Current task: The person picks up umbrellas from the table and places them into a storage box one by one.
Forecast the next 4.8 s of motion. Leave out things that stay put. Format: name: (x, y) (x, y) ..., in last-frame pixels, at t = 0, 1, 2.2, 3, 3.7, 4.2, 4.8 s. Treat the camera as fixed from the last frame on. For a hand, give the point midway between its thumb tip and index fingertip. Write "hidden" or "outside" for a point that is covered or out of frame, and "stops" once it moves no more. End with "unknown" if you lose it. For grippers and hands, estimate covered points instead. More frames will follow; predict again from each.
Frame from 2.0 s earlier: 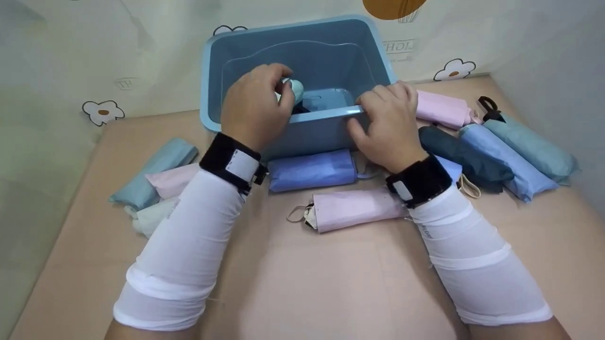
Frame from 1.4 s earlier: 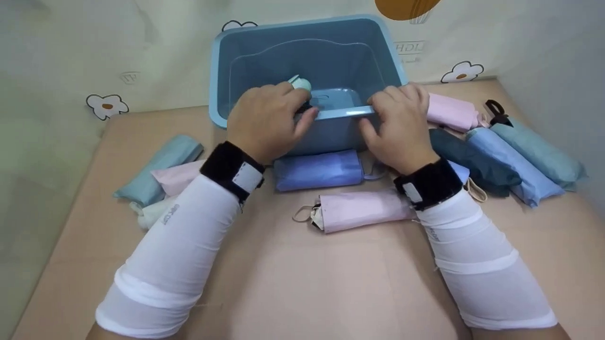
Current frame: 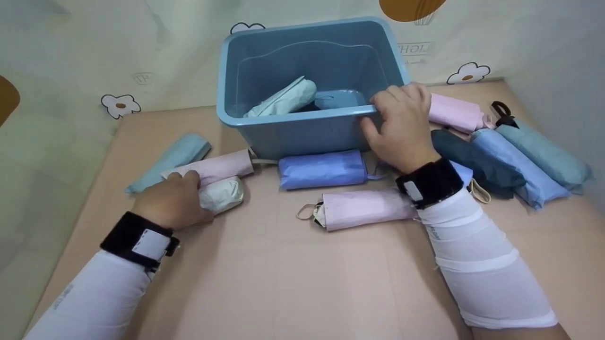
white folded umbrella: (214, 198) (217, 165) (271, 57) (268, 59) (291, 69) (299, 76) (304, 81)
left hand: (200, 204) (210, 176) (266, 50) (258, 60) (277, 77) (285, 85) (295, 85)

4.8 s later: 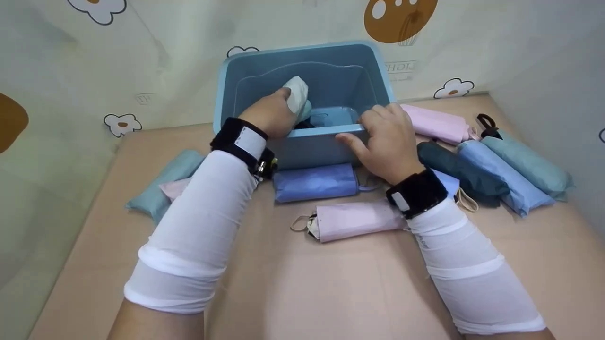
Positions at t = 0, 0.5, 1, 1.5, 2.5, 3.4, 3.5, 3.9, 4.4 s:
white folded umbrella: (295, 99) (301, 105) (302, 106) (303, 106) (295, 112) stops
pale pink folded umbrella: (177, 189) (177, 189) (177, 189) (177, 189) (177, 189) (216, 186) stops
left hand: (288, 103) (295, 106) (296, 106) (296, 104) (217, 134) (203, 190) stops

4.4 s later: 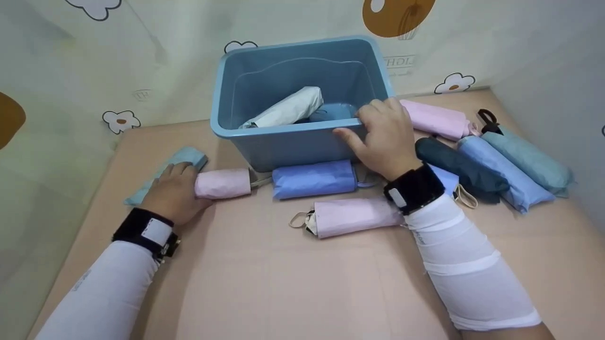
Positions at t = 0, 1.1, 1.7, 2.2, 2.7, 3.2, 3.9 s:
pale pink folded umbrella: (216, 184) (220, 165) (237, 125) (248, 84) (275, 71) (274, 74) (278, 79)
left hand: (201, 185) (207, 174) (228, 140) (238, 103) (263, 88) stops

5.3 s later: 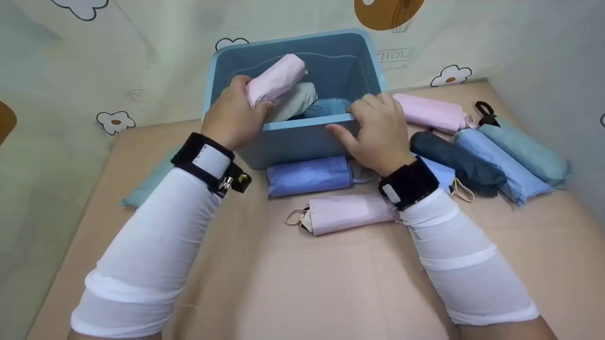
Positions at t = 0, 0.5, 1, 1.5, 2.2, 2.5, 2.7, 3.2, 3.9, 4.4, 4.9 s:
pale pink folded umbrella: (273, 83) (277, 89) (280, 92) (294, 104) (287, 106) stops
teal folded umbrella: (149, 183) (149, 183) (149, 183) (149, 183) (149, 183) (149, 183) (149, 183) (149, 183) (176, 168) stops
left hand: (256, 94) (257, 97) (257, 98) (258, 100) (262, 104) (250, 110) (225, 111) (189, 154) (175, 175) (165, 176) (168, 180)

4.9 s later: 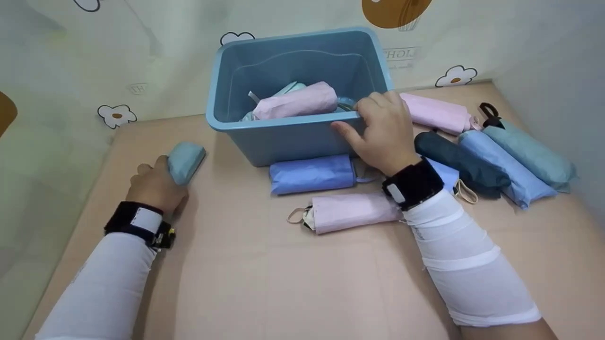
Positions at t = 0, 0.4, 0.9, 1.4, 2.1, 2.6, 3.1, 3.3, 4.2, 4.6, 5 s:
teal folded umbrella: (181, 166) (180, 151) (186, 124) (185, 117) (240, 85) (271, 81) (289, 83) (290, 82) (294, 87) (295, 86) (273, 86)
left hand: (169, 175) (169, 157) (175, 129) (174, 122) (224, 94) (254, 86) (271, 87) (274, 85) (275, 88) (272, 85) (269, 87)

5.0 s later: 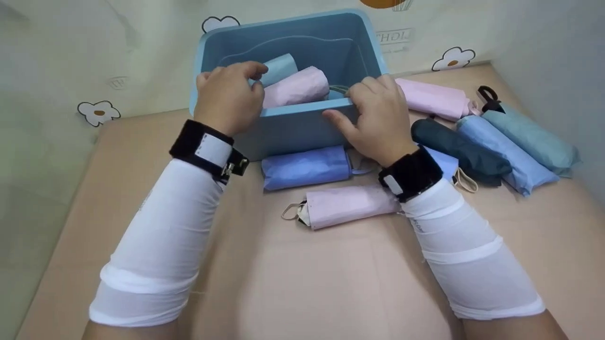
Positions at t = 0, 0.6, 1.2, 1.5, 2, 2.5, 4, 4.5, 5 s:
periwinkle blue folded umbrella: (305, 168) (305, 168) (305, 168) (305, 168) (305, 168) (305, 168) (305, 171) (296, 165) (284, 76)
left hand: (256, 77) (274, 90) (263, 107) (263, 120) (262, 120) (286, 167) (278, 184) (264, 178) (255, 110)

